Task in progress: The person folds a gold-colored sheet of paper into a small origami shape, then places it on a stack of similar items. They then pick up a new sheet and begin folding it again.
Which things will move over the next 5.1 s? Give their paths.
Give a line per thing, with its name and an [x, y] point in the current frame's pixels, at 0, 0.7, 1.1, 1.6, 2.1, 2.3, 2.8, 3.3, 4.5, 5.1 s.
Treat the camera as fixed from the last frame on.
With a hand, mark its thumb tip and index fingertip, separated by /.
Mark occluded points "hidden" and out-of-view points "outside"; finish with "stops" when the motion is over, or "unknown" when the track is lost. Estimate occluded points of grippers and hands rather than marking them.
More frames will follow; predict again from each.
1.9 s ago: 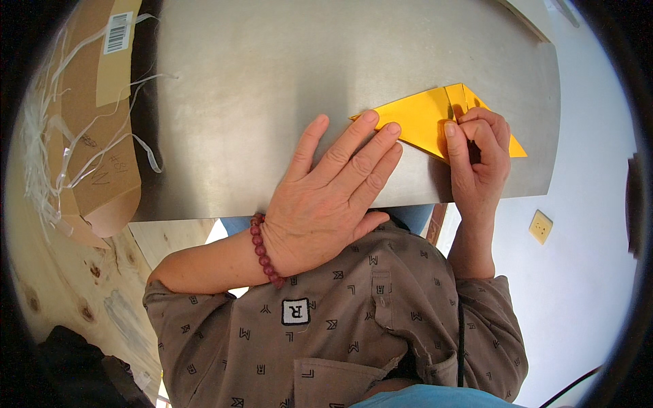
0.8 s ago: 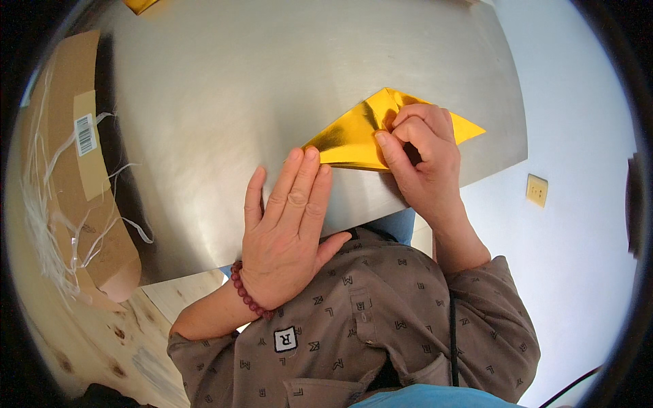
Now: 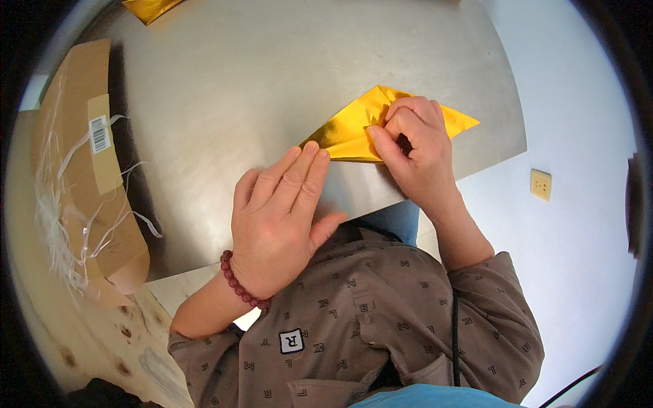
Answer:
folded gold paper sheet: [380, 124] [378, 122] [379, 122] [379, 119] [378, 115] [378, 115] [386, 120] [384, 116] [379, 114] [366, 171]
left hand: [330, 213]/[324, 153] [308, 185]/[323, 151] [296, 175]/[315, 154] [292, 139]/[320, 132] [289, 135]/[340, 109] [287, 135]/[343, 98] [291, 135]/[341, 96] [285, 134]/[340, 97] [293, 145]/[339, 98] [319, 204]/[324, 177]
right hand: [375, 133]/[395, 138] [373, 123]/[364, 103] [370, 121]/[362, 102] [368, 120]/[361, 100] [366, 117]/[360, 99] [366, 117]/[361, 99] [319, 174]/[314, 139] [337, 198]/[346, 142] [429, 160]/[465, 102] [414, 172]/[410, 156]

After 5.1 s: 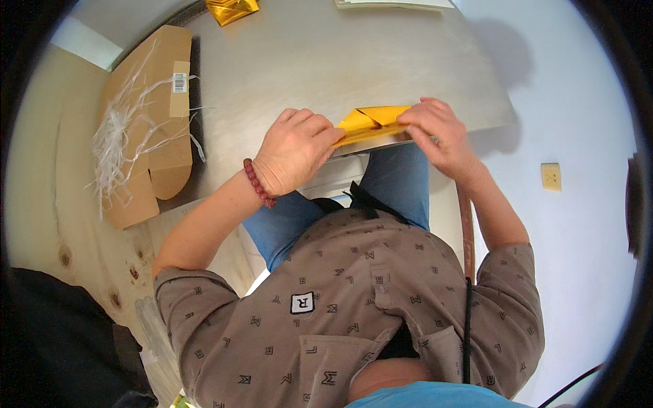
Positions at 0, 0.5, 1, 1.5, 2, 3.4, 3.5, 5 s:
folded gold paper sheet: [369, 124] [360, 104] [363, 107] [363, 106] [360, 110] [356, 110] [356, 110] [368, 96]
left hand: [334, 151]/[338, 128] [343, 113]/[329, 79] [375, 135]/[340, 87] [374, 136]/[339, 87] [376, 132]/[349, 88] [325, 142]/[323, 116] [324, 144]/[323, 117] [366, 163]/[368, 131]
right hand: [409, 128]/[402, 112] [385, 89]/[377, 76] [383, 123]/[400, 66] [436, 81]/[453, 51] [367, 100]/[359, 78] [372, 104]/[361, 79] [374, 105]/[362, 80] [367, 83]/[369, 63]

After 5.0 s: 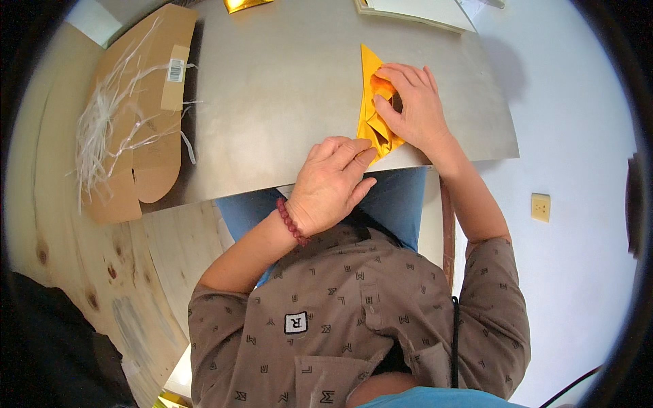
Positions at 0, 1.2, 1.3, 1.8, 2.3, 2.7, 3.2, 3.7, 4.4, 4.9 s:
left hand: [367, 182]/[374, 150] [368, 183]/[375, 151] [367, 184]/[376, 151] [357, 167]/[367, 138] [360, 94]/[366, 84] [362, 98]/[362, 84] [360, 103]/[367, 84] stops

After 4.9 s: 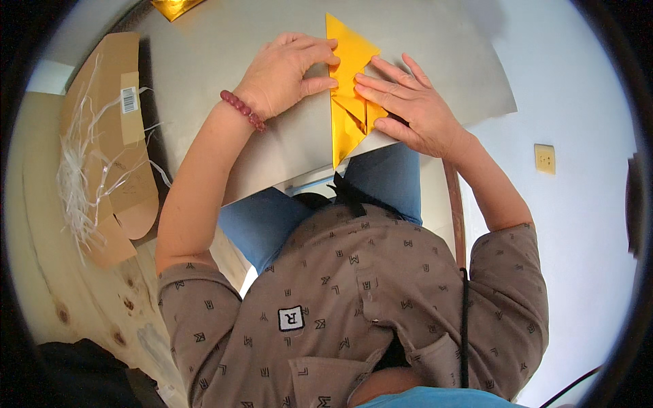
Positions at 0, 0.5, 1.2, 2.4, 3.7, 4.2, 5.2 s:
folded gold paper sheet: [349, 89] [350, 88] [347, 84] [352, 85] [352, 82] [357, 105] [317, 130]
left hand: [327, 80]/[329, 59] [325, 78]/[329, 57] [328, 84]/[330, 55] [329, 119]/[332, 72] [339, 101]/[334, 70] [346, 129]/[342, 95] [328, 159]/[330, 147]
right hand: [373, 124]/[360, 87] [382, 158]/[364, 126] [365, 128]/[349, 93] [366, 129]/[374, 123] [362, 114]/[380, 115] [372, 162]/[367, 155] [378, 169]/[374, 151]

